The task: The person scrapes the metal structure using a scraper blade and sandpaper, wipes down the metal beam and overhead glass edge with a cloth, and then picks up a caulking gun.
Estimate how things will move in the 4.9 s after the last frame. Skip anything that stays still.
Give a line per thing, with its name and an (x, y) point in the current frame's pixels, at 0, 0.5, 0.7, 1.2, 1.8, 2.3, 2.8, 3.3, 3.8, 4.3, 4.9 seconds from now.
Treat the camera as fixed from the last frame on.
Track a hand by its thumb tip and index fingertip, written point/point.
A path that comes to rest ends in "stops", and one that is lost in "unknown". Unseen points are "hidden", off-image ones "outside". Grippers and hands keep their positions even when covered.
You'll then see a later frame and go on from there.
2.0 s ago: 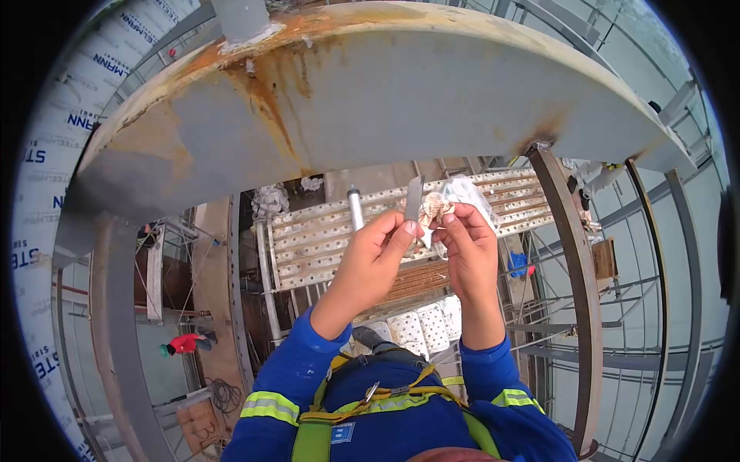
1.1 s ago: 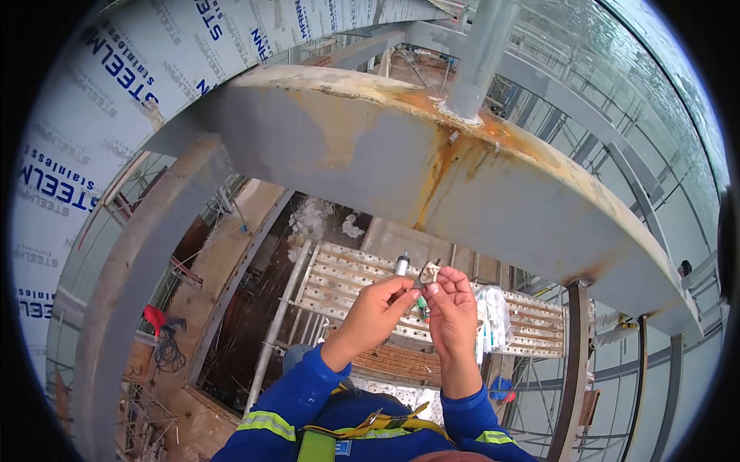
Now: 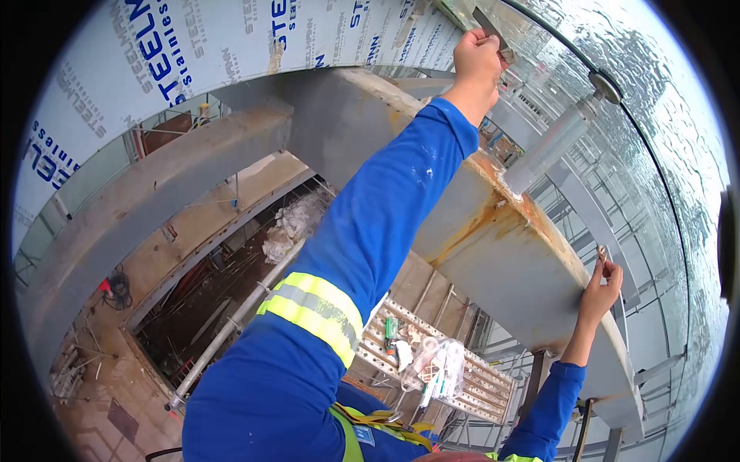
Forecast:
metal scraper blade: (490, 31) (483, 12) hidden hidden hidden hidden hidden hidden hidden hidden hidden
left hand: (496, 38)/(492, 31) (468, 5)/(470, 2) outside outside outside outside outside outside outside outside (494, 6)/(488, 5)

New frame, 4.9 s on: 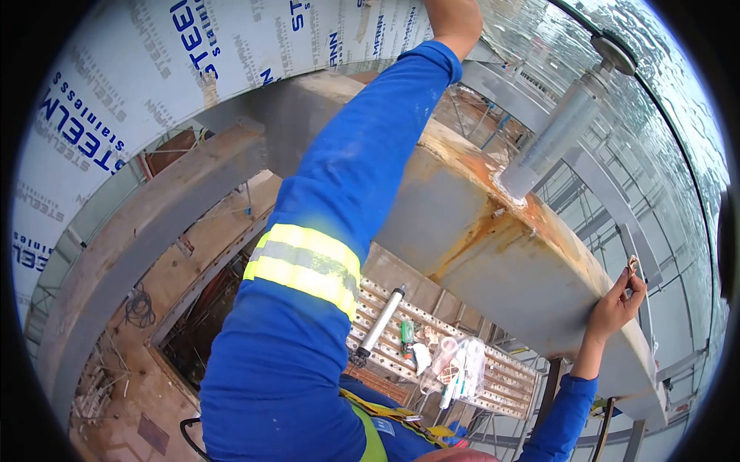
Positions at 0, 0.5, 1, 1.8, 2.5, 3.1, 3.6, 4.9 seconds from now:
metal scraper blade: hidden hidden (536, 22) (566, 36) (575, 38) (572, 51) (481, 111) (342, 314)
crumpled brown and white paper wad: (632, 264) (632, 264) (632, 264) (632, 266) (632, 267) (634, 268) (636, 272) (354, 320)
left hand: outside outside outside/(521, 1) (561, 22)/(555, 21) (574, 35)/(568, 29) (559, 55)/(558, 48) (481, 132)/(476, 131) (332, 323)/(333, 319)
right hand: (626, 273)/(627, 277) (627, 273)/(627, 276) (626, 273)/(626, 277) (626, 274)/(628, 276) (626, 275)/(627, 279) (627, 276)/(628, 281) (631, 280)/(635, 280) (362, 323)/(354, 318)

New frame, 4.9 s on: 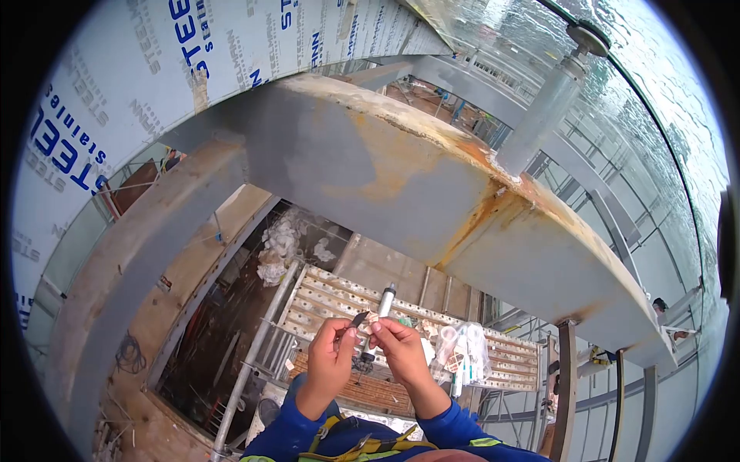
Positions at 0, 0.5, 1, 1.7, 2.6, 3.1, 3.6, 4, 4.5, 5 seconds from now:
metal scraper blade: (360, 319) (395, 324) (480, 210) (551, 31) (563, 40) stops
crumpled brown and white paper wad: (371, 323) (401, 326) (611, 229) (577, 181) stops
left hand: (351, 331)/(351, 326) (387, 333)/(390, 327) (471, 220)/(475, 215) (548, 43)/(550, 47) (557, 47)/(561, 54) (559, 60)/(564, 59) (561, 56)/(564, 52) (565, 53)/(566, 50) (562, 35)/(569, 45) (560, 30)/(570, 41)
right hand: (380, 324)/(370, 322) (398, 334)/(397, 324) (603, 238)/(604, 237) (576, 183)/(580, 189) stops

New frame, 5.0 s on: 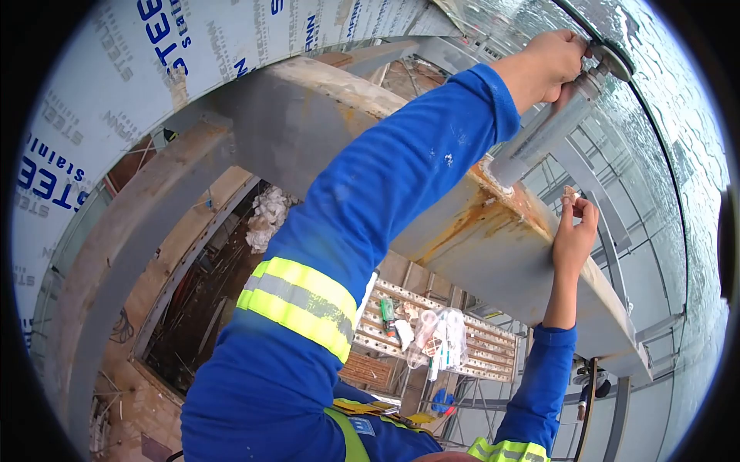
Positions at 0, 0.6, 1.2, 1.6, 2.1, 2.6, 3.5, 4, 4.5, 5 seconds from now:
metal scraper blade: (587, 50) (593, 51) (435, 156) (314, 345) (320, 336) (342, 333) (317, 362) (299, 346) (298, 373) (303, 374)
crumpled brown and white paper wad: (570, 194) (570, 194) (579, 195) (601, 233) (350, 334) (361, 328) (414, 335) (367, 393) hidden hidden
left hand: (581, 42)/(591, 56) (585, 41)/(595, 60) (430, 131)/(458, 131) (308, 343)/(314, 340) (316, 344)/(315, 334) (335, 347)/(335, 334) (311, 366)/(312, 362) (294, 354)/(294, 349) (295, 380)/(293, 377) (302, 381)/(298, 369)
right hand: (569, 199)/(572, 205) (569, 199)/(572, 204) (577, 202)/(579, 205) (582, 235)/(588, 235) (352, 342)/(349, 335) (365, 338)/(359, 333) (411, 335)/(410, 338) (363, 392)/(366, 397) (404, 336)/(403, 336) (396, 347)/(399, 341)

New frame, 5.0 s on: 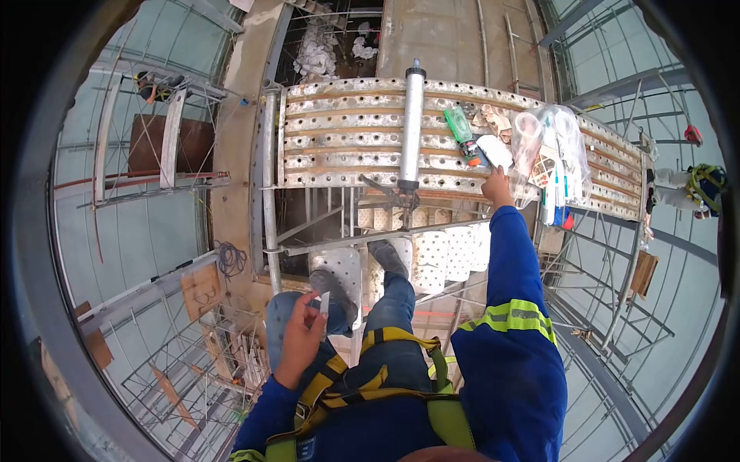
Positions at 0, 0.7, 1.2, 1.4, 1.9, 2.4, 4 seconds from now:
metal scraper blade: (324, 304) (281, 310) (170, 342) (185, 359) (156, 365) hidden hidden
white cloth: (495, 151) (424, 235) (297, 386) (260, 368) (257, 381) (238, 377) hidden
left hand: (322, 317)/(315, 297) (287, 320)/(284, 299) (184, 353)/(170, 350) (195, 368)/(171, 357) (211, 387)/(234, 334) (214, 386)/(238, 360) unknown
right hand: (487, 182)/(490, 170) (445, 239)/(441, 223) (246, 368)/(239, 327) (233, 368)/(230, 343) (198, 405)/(206, 399) unknown

